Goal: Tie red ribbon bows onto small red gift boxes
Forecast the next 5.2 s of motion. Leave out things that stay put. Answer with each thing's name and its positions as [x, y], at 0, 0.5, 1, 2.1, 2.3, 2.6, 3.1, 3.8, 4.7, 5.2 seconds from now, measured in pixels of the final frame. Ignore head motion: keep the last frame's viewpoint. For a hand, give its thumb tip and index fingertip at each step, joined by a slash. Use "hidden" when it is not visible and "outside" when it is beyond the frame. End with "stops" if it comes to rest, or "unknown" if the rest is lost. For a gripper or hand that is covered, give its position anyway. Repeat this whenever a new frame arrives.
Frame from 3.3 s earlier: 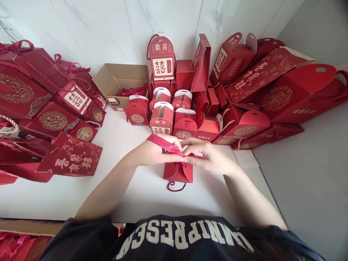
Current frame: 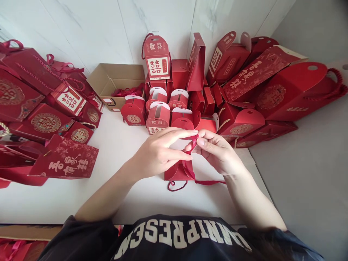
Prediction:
small red gift box with cord handles: [179, 169] [179, 169] [178, 167] [179, 167] [179, 167] [179, 167] [178, 167] [176, 167] [174, 168] [169, 171]
red satin ribbon: [189, 156] [190, 158] [187, 161] [192, 163] [192, 163] [187, 160] [181, 164] [180, 162] [165, 155] [160, 153]
left hand: [184, 152]/[192, 158] [182, 148]/[185, 149] [176, 158]/[178, 159] [183, 165]/[181, 165] [182, 161]/[180, 165] [179, 155]/[179, 159] [168, 164]/[161, 167] [171, 162]/[161, 164] [114, 109]/[117, 122] [86, 98]/[95, 114]
right hand: [198, 140]/[196, 143] [188, 149]/[186, 152] [193, 160]/[203, 169] [194, 158]/[207, 168] [192, 159]/[204, 169] [187, 154]/[184, 154] [183, 161]/[185, 166] [176, 157]/[178, 162] [197, 163]/[196, 168] [194, 190]/[198, 192]

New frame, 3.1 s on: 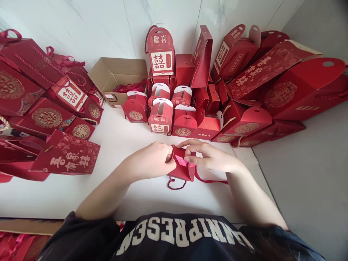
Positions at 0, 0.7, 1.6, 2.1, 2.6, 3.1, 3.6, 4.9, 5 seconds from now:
small red gift box with cord handles: [181, 165] [179, 165] [179, 166] [173, 169] [178, 165] [183, 181] [186, 186] [190, 176] [183, 159]
red satin ribbon: [185, 162] [184, 160] [169, 152] [164, 151] [165, 157] [189, 142] [197, 125] [204, 114] [204, 117]
left hand: [171, 162]/[164, 165] [174, 160]/[164, 162] [118, 103]/[120, 118] [88, 91]/[98, 109] [77, 89]/[92, 113] [188, 105]/[180, 105] [221, 87]/[213, 85] [195, 142]/[203, 114] [188, 155]/[200, 137]
right hand: [186, 159]/[189, 164] [179, 154]/[181, 160] [200, 161]/[199, 166] [197, 188]/[200, 190] [217, 155]/[224, 159] [217, 113]/[223, 102] [222, 94]/[238, 73] [215, 92]/[214, 102] [217, 90]/[215, 101]

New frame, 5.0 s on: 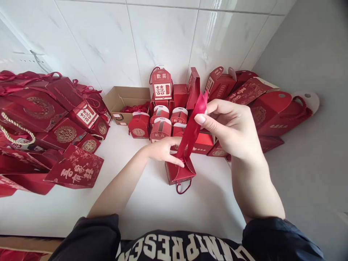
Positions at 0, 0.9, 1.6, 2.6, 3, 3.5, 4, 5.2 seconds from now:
small red gift box with cord handles: [180, 169] [181, 171] [180, 172] [181, 172] [181, 173] [182, 173] [183, 172] [185, 177]
red satin ribbon: [190, 133] [194, 135] [195, 153] [190, 167] [189, 166] [190, 169] [188, 163] [178, 160]
left hand: [185, 166]/[195, 150] [183, 169]/[185, 167] [183, 170]/[183, 171] [184, 172]/[181, 173] [184, 172]/[184, 173] [185, 172]/[184, 168] [186, 169]/[183, 165] [188, 163]/[185, 171]
right hand: [196, 117]/[198, 123] [204, 116]/[209, 124] [212, 148]/[213, 147] [192, 174]/[197, 171] [195, 169]/[195, 170] [197, 169]/[198, 170] [194, 158]/[193, 158] [191, 174]/[189, 167]

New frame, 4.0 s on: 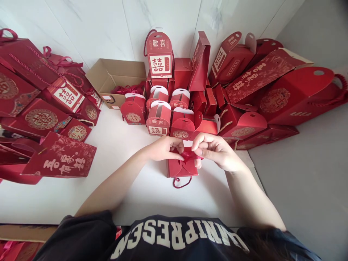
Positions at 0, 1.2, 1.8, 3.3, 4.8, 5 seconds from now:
small red gift box with cord handles: [182, 164] [185, 169] [186, 172] [186, 175] [180, 164] [179, 163]
red satin ribbon: [188, 154] [178, 151] [178, 152] [176, 154] [178, 164] [177, 164]
left hand: [185, 160]/[183, 156] [188, 154]/[184, 162] [189, 156]/[181, 163] [190, 168]/[189, 171] [174, 159]/[177, 160] [174, 159]/[176, 161]
right hand: [197, 151]/[196, 151] [192, 167]/[190, 159] [196, 162]/[191, 159] [193, 186]/[186, 185] [185, 161]/[182, 160] [184, 160]/[178, 157]

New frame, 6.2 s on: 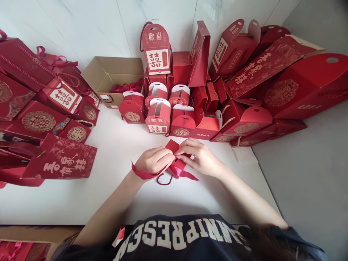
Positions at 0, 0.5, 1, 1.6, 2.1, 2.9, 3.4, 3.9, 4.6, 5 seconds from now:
red satin ribbon: [172, 169] [173, 167] [174, 168] [176, 165] [176, 165] [173, 159] [176, 157] [178, 157] stops
right hand: [179, 156]/[176, 157] [183, 154]/[180, 154] [181, 159]/[179, 160] [184, 158]/[179, 156] [185, 157]/[181, 156] [181, 152]/[181, 154] [186, 149]/[182, 152] [186, 148]/[184, 148] [196, 142]/[195, 148] [185, 148]/[188, 154]

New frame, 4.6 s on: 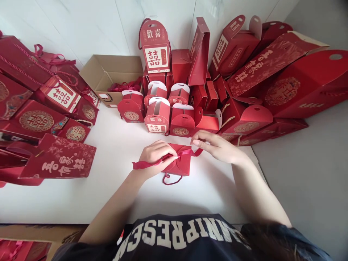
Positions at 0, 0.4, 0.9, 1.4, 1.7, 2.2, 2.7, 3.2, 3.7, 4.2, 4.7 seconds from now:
small red gift box with cord handles: [177, 160] [177, 160] [177, 159] [176, 160] [175, 161] [175, 168] [174, 168] [175, 169] [174, 167] [174, 173] [172, 172]
red satin ribbon: [178, 154] [178, 156] [177, 159] [171, 161] [171, 161] [169, 168] [169, 168] [170, 167] [171, 166] [173, 170] [172, 167]
left hand: [176, 156]/[176, 159] [174, 157]/[178, 159] [174, 159]/[179, 160] [168, 162]/[173, 163] [163, 163]/[168, 164] [149, 174]/[153, 174] [158, 158]/[151, 171] [160, 169]/[152, 176] [166, 162]/[157, 174] [166, 159]/[158, 168] [167, 159]/[161, 167]
right hand: [195, 142]/[194, 147] [184, 148]/[187, 153] [181, 152]/[187, 162] [182, 152]/[192, 154] [185, 153]/[195, 155] [185, 159]/[194, 158] [185, 159]/[191, 160] [187, 160]/[195, 159] [183, 159]/[191, 164] [184, 171]/[193, 177] [182, 161]/[187, 166]

